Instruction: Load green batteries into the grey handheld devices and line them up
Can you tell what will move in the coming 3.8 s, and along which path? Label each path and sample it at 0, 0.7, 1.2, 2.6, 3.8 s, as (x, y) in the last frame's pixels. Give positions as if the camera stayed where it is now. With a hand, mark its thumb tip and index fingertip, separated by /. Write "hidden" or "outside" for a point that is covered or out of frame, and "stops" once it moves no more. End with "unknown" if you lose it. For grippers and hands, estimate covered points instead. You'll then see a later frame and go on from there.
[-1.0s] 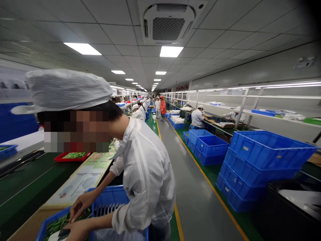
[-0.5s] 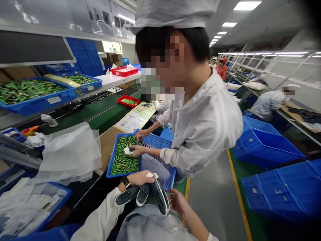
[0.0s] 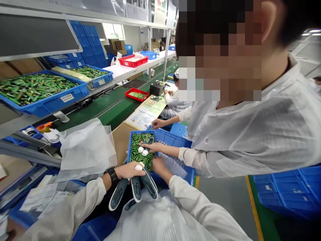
bunch of grey handheld devices: (135, 187) (138, 177) (143, 180) (140, 192) (144, 191)
green battery: hidden (165, 167) (164, 176) (168, 187) (168, 190)
left hand: (144, 171)/(142, 173) (144, 163)/(145, 163) (151, 167)/(153, 167) (151, 179)/(153, 181) (155, 179)/(157, 183)
right hand: (152, 163)/(151, 164) (164, 167)/(165, 164) (163, 176)/(164, 176) (164, 187)/(166, 187) (170, 191)/(169, 189)

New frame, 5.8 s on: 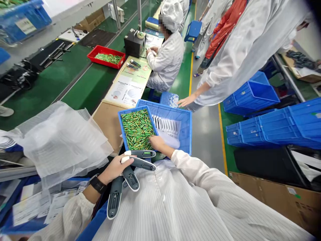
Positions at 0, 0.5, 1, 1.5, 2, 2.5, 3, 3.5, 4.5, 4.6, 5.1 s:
bunch of grey handheld devices: (128, 174) (131, 175) (135, 175) (136, 163) (138, 151) (116, 159) (119, 157) (131, 157) (139, 159) (139, 159) (140, 161)
green battery: hidden hidden hidden hidden hidden hidden (148, 132) (152, 144) (159, 150) stops
right hand: (151, 142)/(150, 142) (157, 153)/(157, 153) (157, 170)/(151, 167) unknown

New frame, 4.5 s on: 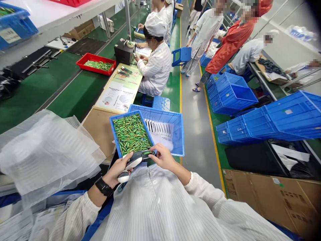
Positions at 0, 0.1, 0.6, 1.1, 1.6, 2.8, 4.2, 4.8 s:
bunch of grey handheld devices: (132, 163) (133, 163) (133, 166) (137, 172) (136, 173) (124, 165) (133, 166) (131, 167)
green battery: (152, 153) (152, 152) (154, 153) (149, 161) (149, 167) hidden hidden hidden
green battery: hidden hidden hidden hidden hidden (147, 144) (146, 157) (142, 158)
left hand: (134, 152)/(135, 160) (134, 152)/(135, 160) (136, 155)/(136, 162) (140, 161)/(139, 166) (139, 162)/(136, 169) (125, 155)/(124, 159) (134, 156)/(133, 162) (130, 158)/(128, 163)
right hand: (150, 156)/(149, 151) (150, 155)/(151, 153) (148, 155)/(151, 154) (154, 165)/(152, 166) (149, 169)/(152, 170) (146, 144)/(143, 142) (142, 162)/(145, 155) (144, 150)/(143, 155)

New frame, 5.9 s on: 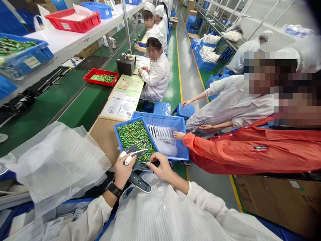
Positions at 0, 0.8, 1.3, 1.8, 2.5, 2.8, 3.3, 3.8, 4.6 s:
bunch of grey handheld devices: (137, 165) (137, 165) (137, 169) (132, 168) (120, 166) (126, 165) (133, 169) (130, 168) (124, 160)
green battery: (149, 163) (144, 165) (143, 169) (140, 168) hidden hidden hidden hidden hidden
green battery: hidden hidden hidden hidden hidden (143, 161) (141, 172) (143, 164) hidden
left hand: (135, 157)/(133, 154) (134, 157)/(131, 153) (136, 161)/(133, 155) (131, 159)/(128, 156) (118, 158)/(116, 159) (123, 158)/(121, 157) (133, 160)/(131, 158) (129, 160)/(127, 159) (119, 152)/(116, 150)
right hand: (148, 163)/(150, 162) (144, 168)/(149, 168) (144, 170)/(143, 169) (144, 159)/(142, 164) (140, 154)/(139, 152) (140, 163)/(139, 163) (138, 177)/(134, 170) (141, 165)/(139, 164) (139, 163)/(142, 163)

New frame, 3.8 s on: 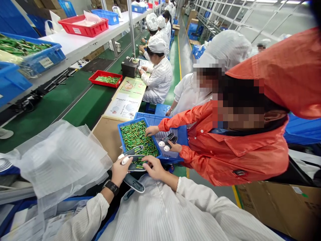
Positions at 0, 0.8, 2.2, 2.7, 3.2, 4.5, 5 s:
bunch of grey handheld devices: (133, 166) (127, 158) (132, 143) (134, 146) (118, 148) (146, 154) (148, 154)
left hand: (132, 158)/(130, 157) (123, 150)/(120, 148) (129, 139)/(124, 137) (133, 142)/(128, 139) (111, 145)/(111, 147) (145, 147)/(143, 147) (146, 148)/(145, 151)
right hand: (144, 163)/(142, 162) (142, 161)/(144, 161) (146, 153)/(149, 155) (145, 159)/(146, 159) (138, 155)/(138, 152) (152, 169)/(153, 170) (155, 172)/(152, 171)

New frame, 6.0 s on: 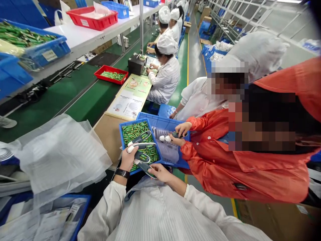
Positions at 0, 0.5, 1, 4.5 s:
bunch of grey handheld devices: (142, 153) (142, 159) (143, 166) (118, 103)
grey handheld device: (147, 170) (156, 156) (152, 156) hidden
right hand: (148, 170)/(150, 173) (156, 157)/(157, 158) (153, 158)/(152, 158) (146, 150)/(146, 153)

